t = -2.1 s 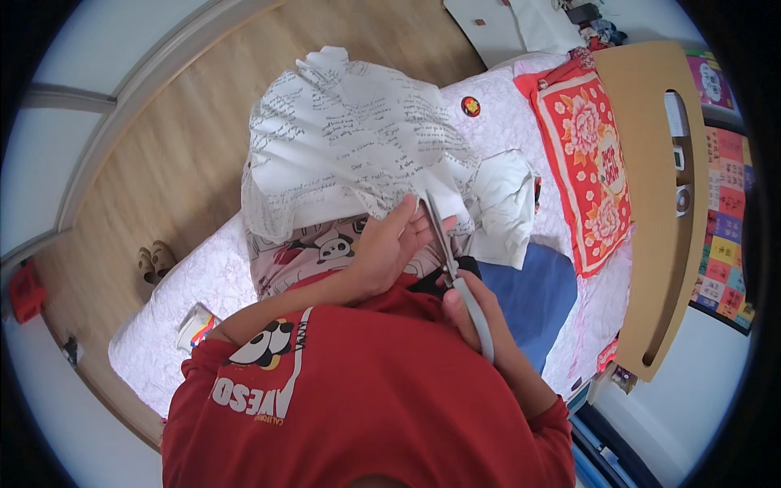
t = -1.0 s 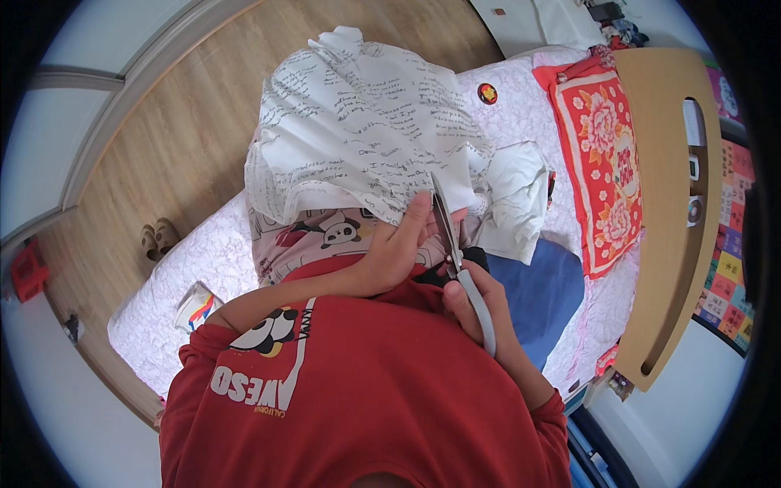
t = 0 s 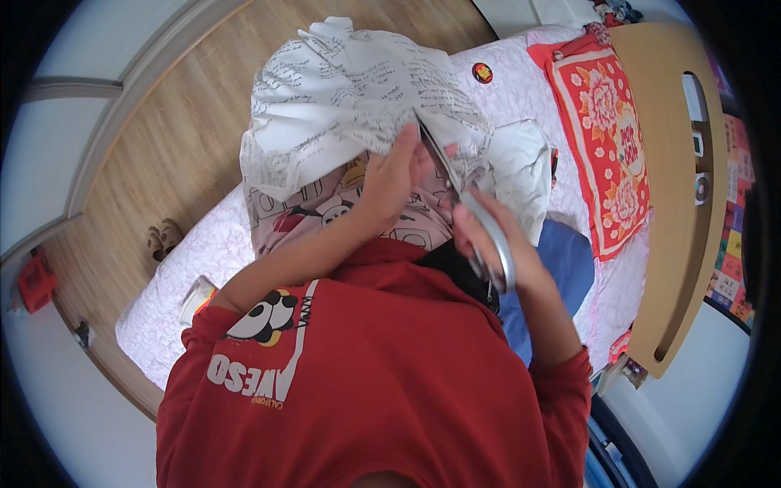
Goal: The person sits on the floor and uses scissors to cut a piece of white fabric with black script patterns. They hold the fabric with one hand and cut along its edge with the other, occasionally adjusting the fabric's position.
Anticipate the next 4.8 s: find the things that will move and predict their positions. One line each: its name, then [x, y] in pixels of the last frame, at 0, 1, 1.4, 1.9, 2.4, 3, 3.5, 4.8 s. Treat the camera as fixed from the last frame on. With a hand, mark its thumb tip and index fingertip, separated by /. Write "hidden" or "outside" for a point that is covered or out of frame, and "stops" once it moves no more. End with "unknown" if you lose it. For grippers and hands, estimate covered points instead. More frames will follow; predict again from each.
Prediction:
large gray-handled scissors: [461, 192] [486, 221] [495, 230] [479, 152] [487, 154] [499, 139] [504, 235] [464, 214]
left hand: [407, 122]/[431, 113] [443, 153]/[467, 148] [436, 151]/[456, 150] [430, 173]/[454, 175] [417, 161]/[427, 162] [411, 167]/[422, 166] [413, 159]/[438, 153] [411, 161]/[443, 148]
right hand: [453, 207]/[453, 221] [479, 238]/[474, 244] [493, 260]/[491, 250] [463, 176]/[474, 147] [474, 174]/[484, 150] [476, 170]/[485, 142] [528, 268]/[491, 247] [461, 238]/[453, 225]

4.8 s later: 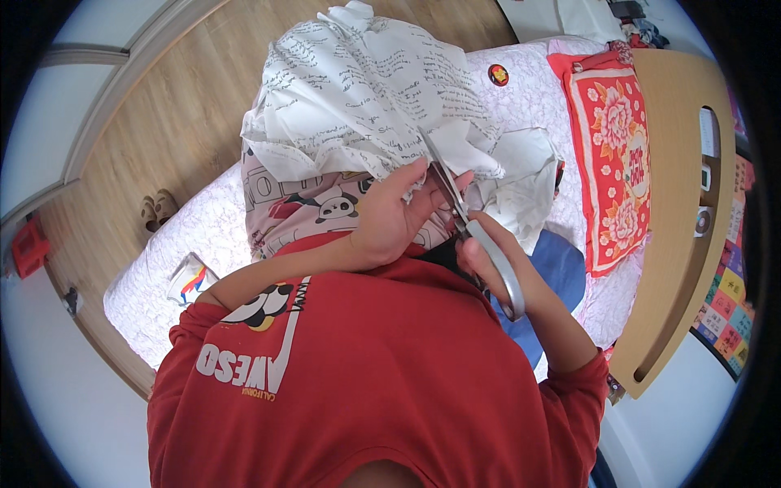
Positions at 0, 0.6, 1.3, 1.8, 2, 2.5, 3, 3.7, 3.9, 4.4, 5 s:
white fabric with black script: [370, 98] [366, 98] [360, 100] [359, 102] [357, 102] [355, 101] [357, 97] [349, 96] [352, 95] [353, 93] [359, 93]
large gray-handled scissors: [464, 220] [471, 227] [460, 225] [468, 231] [471, 232] [474, 236] [475, 154] [490, 250] [474, 244] [433, 199] [433, 201]
left hand: [416, 160]/[450, 150] [421, 163]/[450, 149] [410, 167]/[434, 152] [416, 174]/[444, 160] [416, 173]/[442, 161] [409, 171]/[427, 155] [409, 165]/[431, 161] [402, 164]/[422, 165] [402, 165]/[419, 178] [400, 168]/[435, 172] [402, 169]/[418, 205]
right hand: [457, 245]/[451, 229] [460, 249]/[462, 231] [449, 254]/[455, 228] [459, 260]/[463, 241] [461, 264]/[467, 244] [465, 271]/[468, 253] [451, 189]/[471, 150] [529, 280]/[476, 261] [501, 256]/[463, 257] [442, 199]/[434, 235] [445, 200]/[428, 239]

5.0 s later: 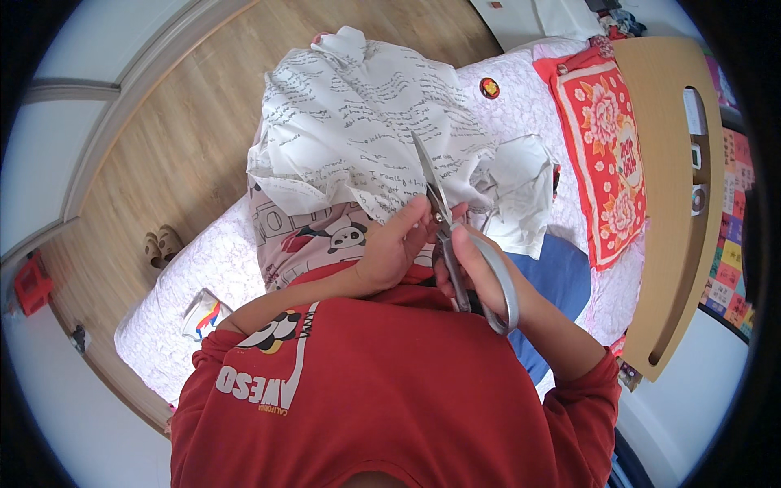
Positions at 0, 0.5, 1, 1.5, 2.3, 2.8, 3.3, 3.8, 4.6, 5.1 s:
white fabric with black script: [364, 124] [364, 124] [357, 123] [358, 123] [363, 127] [366, 124] [363, 127] [358, 127] [349, 127] [345, 126]
large gray-handled scissors: [445, 224] [443, 226] [510, 229] [480, 177] [487, 179] [479, 249] [449, 213] [450, 212] stops
left hand: [412, 195]/[430, 228] [417, 197]/[430, 228] [404, 196]/[409, 221] [404, 170]/[416, 168] [402, 177]/[419, 172] [410, 177]/[435, 171] [414, 179]/[443, 177] [418, 180]/[445, 176] [427, 188]/[446, 191] [428, 186]/[448, 194]
right hand: [458, 224]/[443, 260] [452, 227]/[439, 261] [494, 274]/[504, 230] [470, 211]/[478, 167] [472, 213]/[482, 177] [490, 258]/[475, 275] [456, 211]/[456, 254] [455, 216]/[455, 256] [457, 206]/[452, 241] [461, 207]/[462, 246]

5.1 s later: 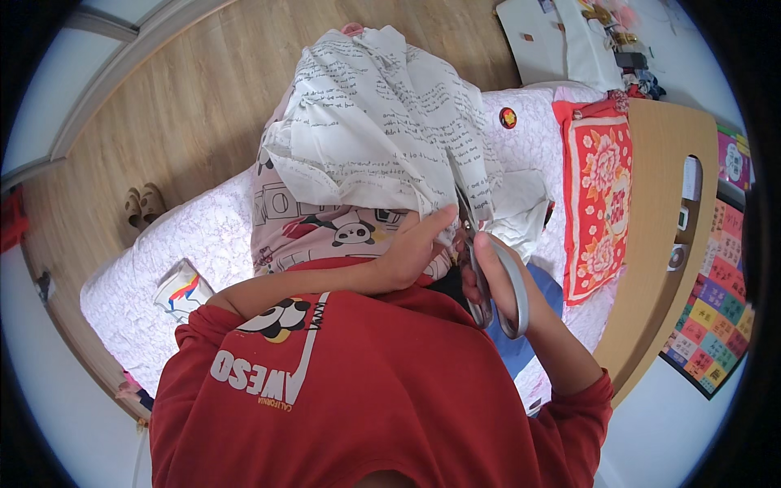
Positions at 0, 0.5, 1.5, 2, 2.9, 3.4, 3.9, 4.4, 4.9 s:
large gray-handled scissors: [470, 232] [470, 227] [469, 223] [468, 220] [467, 213] [468, 210] [470, 202] stops
left hand: [449, 201]/[464, 212] [449, 211]/[463, 216] [448, 208]/[461, 211] [452, 209]/[465, 214] [456, 217]/[465, 227] [456, 224]/[469, 232] [458, 225]/[466, 233] [463, 231]/[467, 238] [457, 232]/[464, 236]
right hand: [479, 228]/[467, 263] [478, 226]/[465, 262] [479, 217]/[464, 250] [476, 216]/[463, 253] [474, 210]/[467, 248] [476, 206]/[470, 248] [480, 200]/[475, 241] [478, 199]/[475, 240] [481, 193]/[477, 231]

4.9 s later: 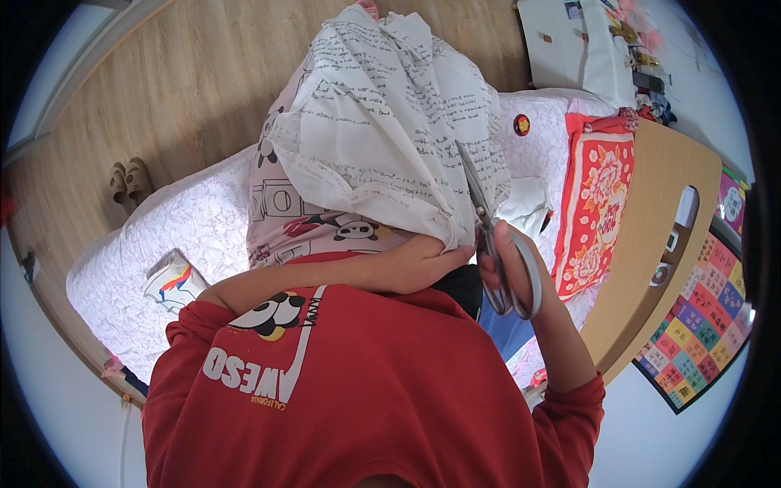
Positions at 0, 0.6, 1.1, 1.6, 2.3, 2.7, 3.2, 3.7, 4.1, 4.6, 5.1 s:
white fabric with black script: [390, 122] [389, 123] [389, 122] [389, 121] [387, 122] [386, 122] [384, 123] [382, 123] [383, 122] [402, 112] [390, 105]
large gray-handled scissors: [487, 221] [482, 218] [483, 209] [482, 204] [478, 190] [478, 191] [478, 183] [476, 182] [474, 201] [492, 177] [522, 176]
left hand: [468, 252]/[472, 252] [467, 257]/[472, 258] [467, 259]/[475, 258] [468, 262]/[476, 261] [467, 263]/[476, 257] [466, 266]/[474, 258] [468, 263]/[476, 254] [468, 263]/[482, 258] [460, 259]/[465, 256] [362, 187]/[368, 165] [252, 197]/[257, 194]
right hand: [498, 219]/[487, 252] [488, 214]/[483, 252] [492, 204]/[485, 241] [484, 202]/[473, 233] [486, 189]/[473, 217] [486, 187]/[472, 217] [487, 177]/[470, 206] [487, 174]/[465, 207] [479, 198]/[470, 233] [478, 183]/[499, 166] [513, 180]/[530, 165]

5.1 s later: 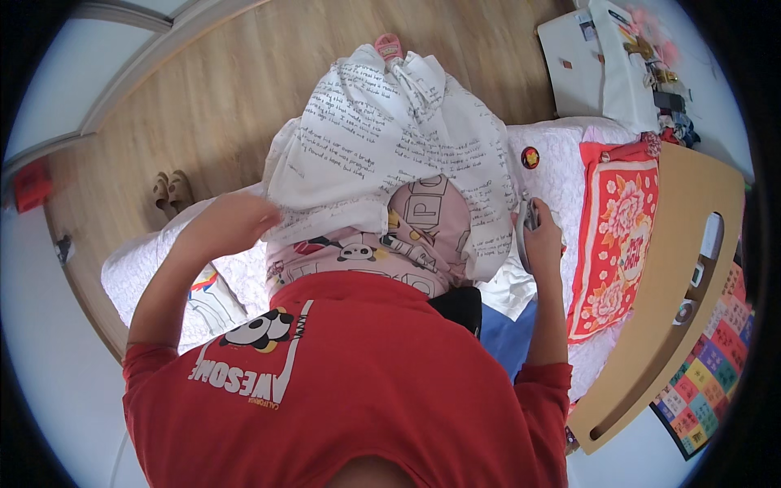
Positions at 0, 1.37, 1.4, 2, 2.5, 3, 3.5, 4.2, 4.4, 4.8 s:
white fabric with black script: [388, 144] [401, 132] [401, 133] [394, 137] [385, 135] [378, 136] stops
large gray-handled scissors: [526, 210] [523, 178] [522, 185] [462, 233] [458, 224] [460, 215] [459, 217] [463, 230] [466, 230] [469, 226]
left hand: [266, 222]/[270, 220] [426, 148]/[431, 150] [426, 148]/[432, 149] [439, 154]/[451, 152] [440, 154]/[456, 150] [442, 154]/[458, 151] [441, 156]/[460, 156] [437, 157]/[453, 153] [428, 149]/[441, 146] [435, 151]/[452, 152]
right hand: [516, 214]/[535, 198] [503, 189]/[512, 178] [506, 196]/[509, 184] [464, 241]/[445, 245] [445, 232]/[443, 230] [440, 230]/[451, 221] [439, 229]/[452, 227] [472, 237]/[452, 239] [480, 244]/[453, 242] [472, 231]/[456, 236]

